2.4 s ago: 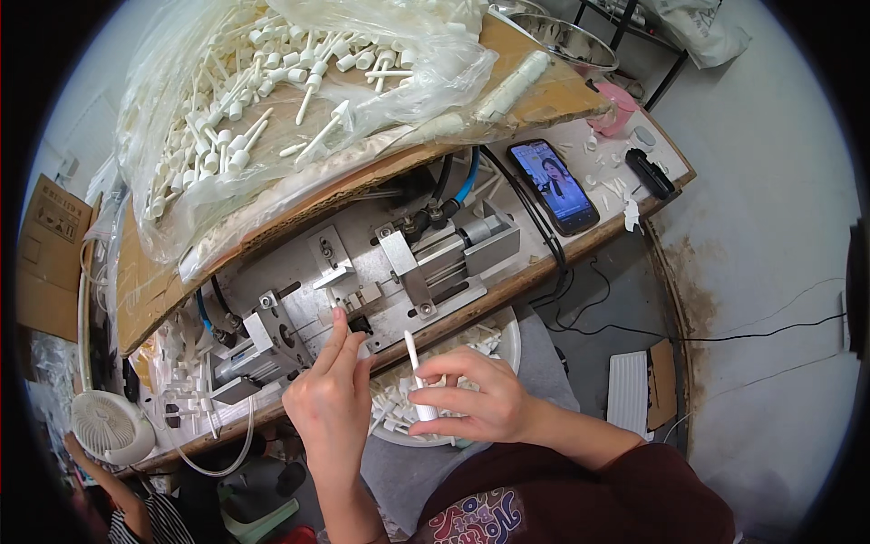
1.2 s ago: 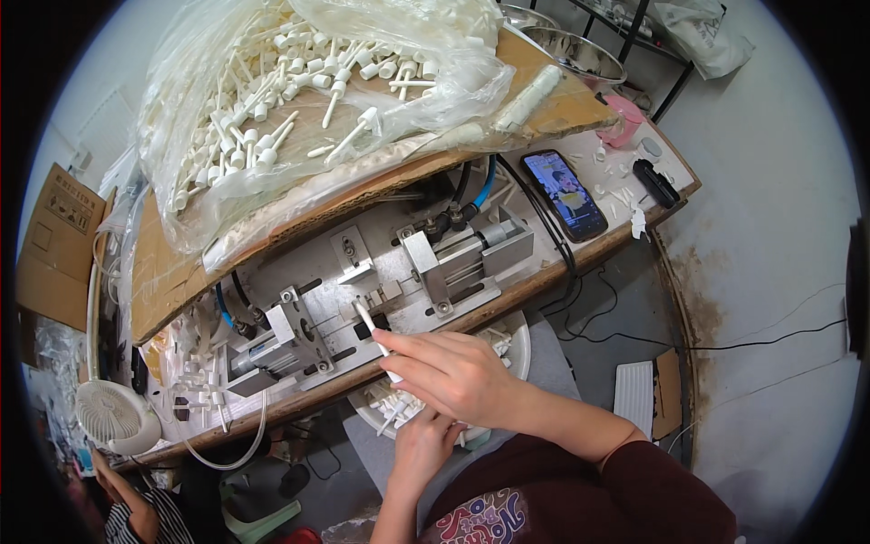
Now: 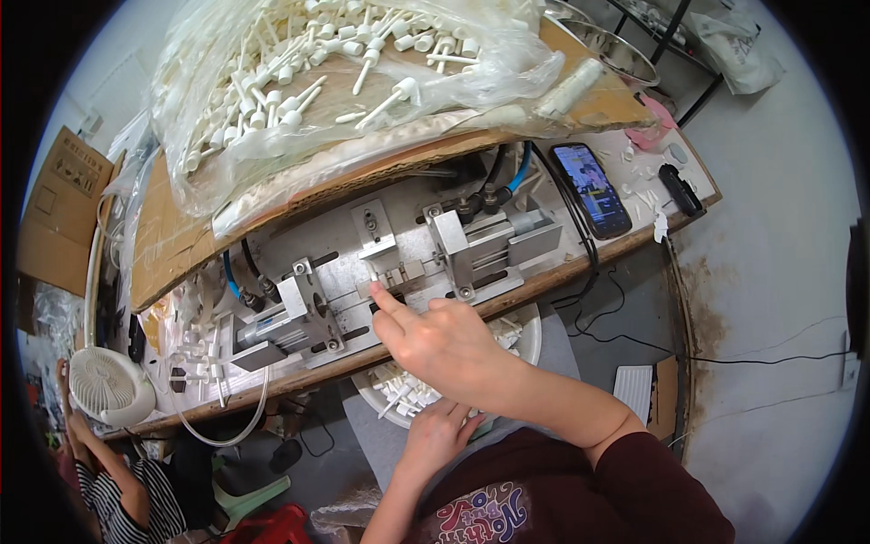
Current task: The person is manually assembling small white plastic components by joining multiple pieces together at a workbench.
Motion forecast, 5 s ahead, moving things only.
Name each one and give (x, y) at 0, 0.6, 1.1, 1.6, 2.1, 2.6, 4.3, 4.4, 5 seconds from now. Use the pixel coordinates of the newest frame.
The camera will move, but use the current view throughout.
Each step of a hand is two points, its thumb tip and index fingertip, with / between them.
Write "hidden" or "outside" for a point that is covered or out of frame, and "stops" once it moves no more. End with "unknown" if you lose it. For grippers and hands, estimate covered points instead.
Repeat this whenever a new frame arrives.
white plastic applicator wand: (377, 282) (421, 365) hidden hidden hidden hidden hidden hidden hidden
white plastic applicator wand: hidden hidden hidden hidden outside (329, 278) (386, 309) (386, 309) hidden
white plastic applicator wand: hidden hidden hidden hidden hidden (386, 266) (463, 343) (452, 344) (377, 287)
white plastic applicator wand: hidden hidden hidden hidden hidden hidden (492, 339) (488, 343) (515, 335)
left hand: (480, 418)/(473, 407) (468, 429)/(467, 409) (466, 430)/(465, 413) (470, 432)/(467, 415) (464, 429)/(464, 408) (385, 407)/(331, 368) (455, 389)/(440, 354) (460, 396)/(447, 364) (399, 341)/(394, 318)
right hand: (402, 335)/(401, 328) (409, 368)/(406, 345) (309, 130)/(263, 116) (352, 105)/(321, 103) (345, 10)/(363, 1) (372, 358)/(336, 330) (454, 342)/(459, 355) (449, 344)/(450, 358) (487, 313)/(468, 309)

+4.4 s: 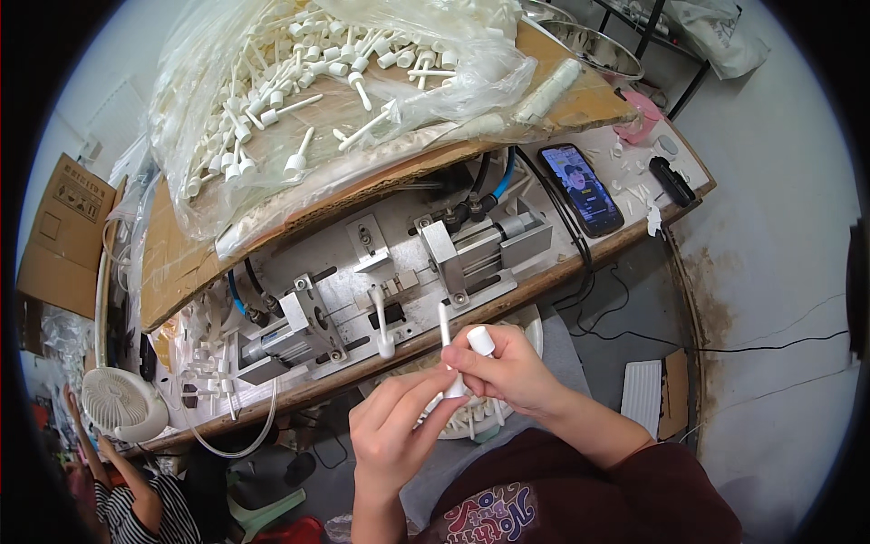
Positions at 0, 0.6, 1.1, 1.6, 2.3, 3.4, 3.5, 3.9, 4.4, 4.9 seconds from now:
white plastic applicator wand: (447, 350) (374, 299) (373, 294) (396, 342) hidden hidden hidden hidden hidden hidden
white plastic applicator wand: hidden (470, 374) (460, 319) (421, 339) (376, 296) hidden hidden hidden hidden hidden
white plastic applicator wand: (483, 347) (509, 337) (522, 333) (492, 364) (483, 339) (380, 326) (381, 317) (380, 302) (380, 304) hidden
left hand: (458, 399)/(442, 368) (398, 350)/(392, 328) (398, 345)/(390, 325) (457, 377)/(442, 356) (397, 349)/(388, 326) (392, 363)/(386, 337) (389, 352)/(387, 327) (396, 349)/(388, 327) (397, 349)/(390, 326) (431, 420)/(409, 388)
right hand: (444, 350)/(447, 363) (480, 318)/(462, 315) (491, 314)/(472, 288) (457, 353)/(429, 315) (486, 333)/(463, 340) (448, 389)/(434, 372) (448, 393)/(435, 376) (443, 401)/(430, 385) (465, 400)/(458, 388) (466, 435)/(436, 421)

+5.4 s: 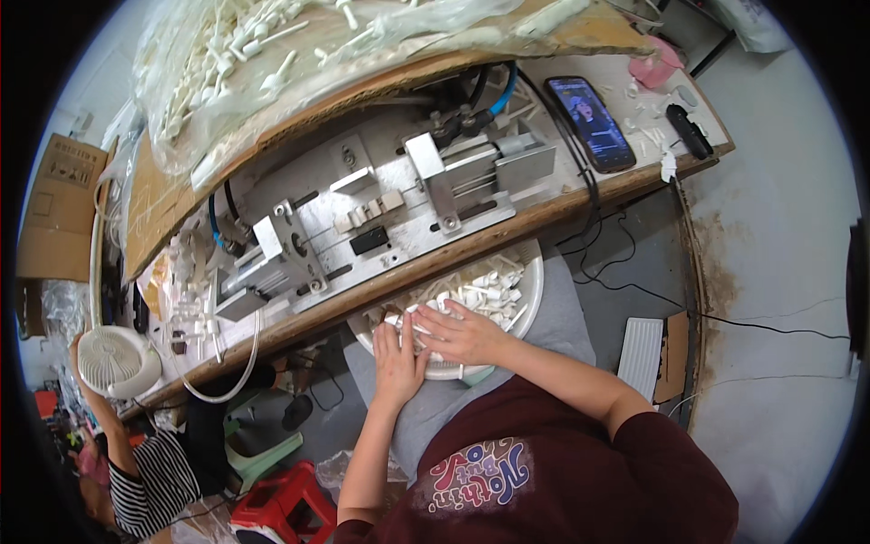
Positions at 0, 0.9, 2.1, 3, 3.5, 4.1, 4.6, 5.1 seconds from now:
white plastic applicator wand: (352, 39) (352, 39) (352, 39) (352, 39) (352, 39) (307, 29) (405, 270) (388, 240)
white plastic applicator wand: (281, 72) (281, 72) (281, 72) hidden hidden hidden (366, 235) (288, 274)
left hand: (427, 350)/(406, 315) (402, 347)/(374, 321) (373, 345)/(346, 331) (287, 54)/(283, 29) (343, 70)/(337, 66) (279, 66)/(283, 45) (343, 278)/(351, 248) (265, 293)/(255, 269)
right hand: (439, 351)/(422, 335) (483, 377)/(478, 369) (520, 341)/(514, 334) (504, 346)/(502, 336) (497, 351)/(497, 341) (478, 326)/(472, 315) (479, 286)/(437, 244) (424, 285)/(413, 250)

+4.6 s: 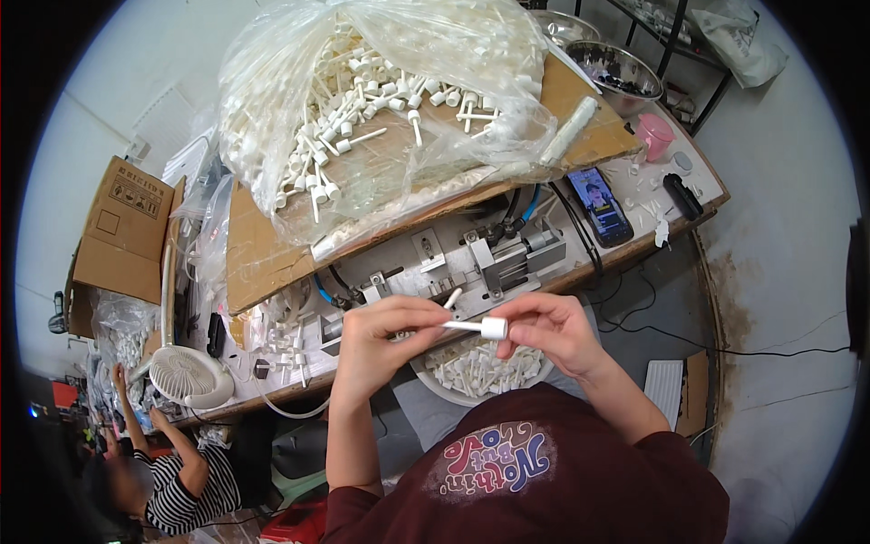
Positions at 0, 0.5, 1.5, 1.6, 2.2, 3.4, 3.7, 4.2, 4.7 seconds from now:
white plastic applicator wand: (476, 326) (459, 307) (434, 291) (435, 290) hidden hidden hidden hidden hidden
white plastic applicator wand: (447, 305) (392, 325) (405, 325) (406, 325) (431, 307) (433, 291) (437, 303) (536, 293) hidden
left hand: (435, 330)/(442, 313) (379, 337)/(374, 321) (389, 339)/(382, 325) (389, 339)/(382, 325) (412, 337)/(400, 327) (411, 354)/(401, 342) (423, 360)/(410, 347) (501, 351)/(484, 323) (462, 367)/(456, 347)
right hand: (514, 335)/(491, 312) (480, 335)/(474, 313) (457, 329)/(455, 322) (456, 330)/(454, 323) (421, 357)/(424, 328) (452, 328)/(450, 322) (456, 339)/(452, 316) (555, 283)/(548, 283) (606, 278)/(607, 271)

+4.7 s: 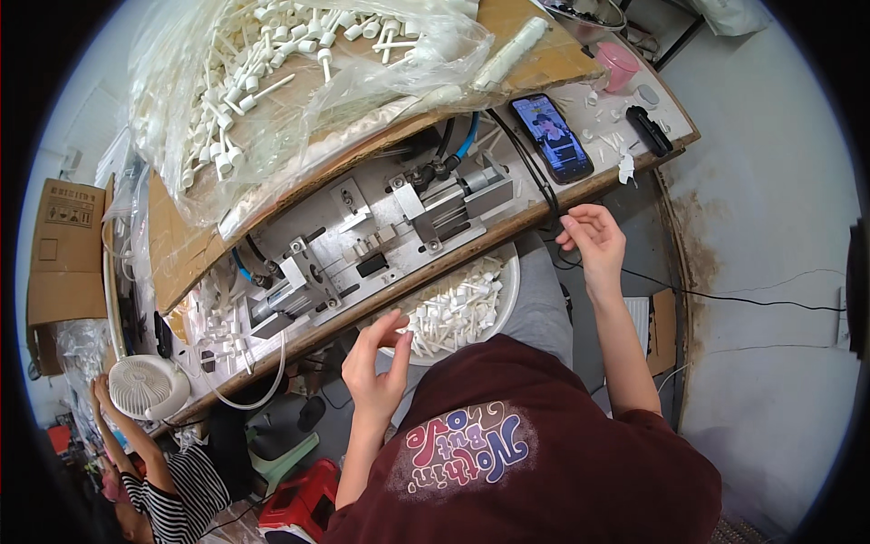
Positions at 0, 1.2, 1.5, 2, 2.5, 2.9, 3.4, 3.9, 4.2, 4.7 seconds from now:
white plastic applicator wand: hidden hidden hidden hidden (456, 308) (442, 317) (421, 332) (421, 327) (424, 328) (395, 290)
small white applicator tip: hidden hidden hidden (599, 122) (481, 282) (453, 295) (445, 321) (437, 327) (433, 328) hidden
left hand: (405, 333)/(394, 312) (436, 343)/(439, 329) (437, 344)/(442, 330) (435, 348)/(436, 335) (466, 329)/(458, 292) (447, 323)/(441, 300) (390, 300)/(392, 329) (390, 295)/(399, 324) (399, 297)/(402, 320) (415, 332)/(404, 306)
right hand: (565, 219)/(566, 211) (530, 195)/(530, 187) (592, 153)/(588, 153) (586, 122)/(594, 122) (471, 296)/(466, 288) (462, 287)/(457, 283) (452, 323)/(449, 311) (441, 338)/(447, 326) (436, 335)/(440, 324) (452, 261)/(429, 257)

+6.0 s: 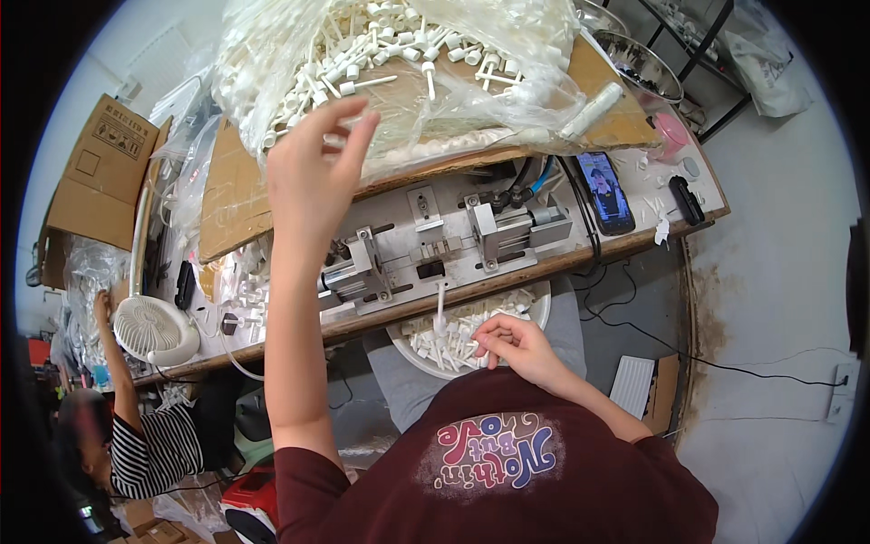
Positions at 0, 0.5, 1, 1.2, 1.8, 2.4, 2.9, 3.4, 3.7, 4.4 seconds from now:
bunch of white applicator wands: hidden (294, 119) (291, 130) (295, 133) (314, 133) (361, 122) (385, 119) (406, 117) stops
left hand: (378, 134)/(363, 114) (346, 110)/(289, 87) (318, 89)/(257, 92) (326, 113)/(259, 102) (320, 117)/(287, 108) (337, 65)/(335, 82) (364, 135)/(391, 104) (397, 136)/(393, 105) (387, 137)/(389, 113) (374, 134)/(379, 113)
right hand: (480, 339)/(475, 340) (483, 350)/(481, 346) (480, 360)/(479, 352) (477, 363)/(476, 355) (473, 366)/(471, 357) (475, 366)/(476, 358) (471, 372)/(468, 362) (484, 348)/(482, 341) (579, 256)/(577, 250) (621, 211)/(626, 207)

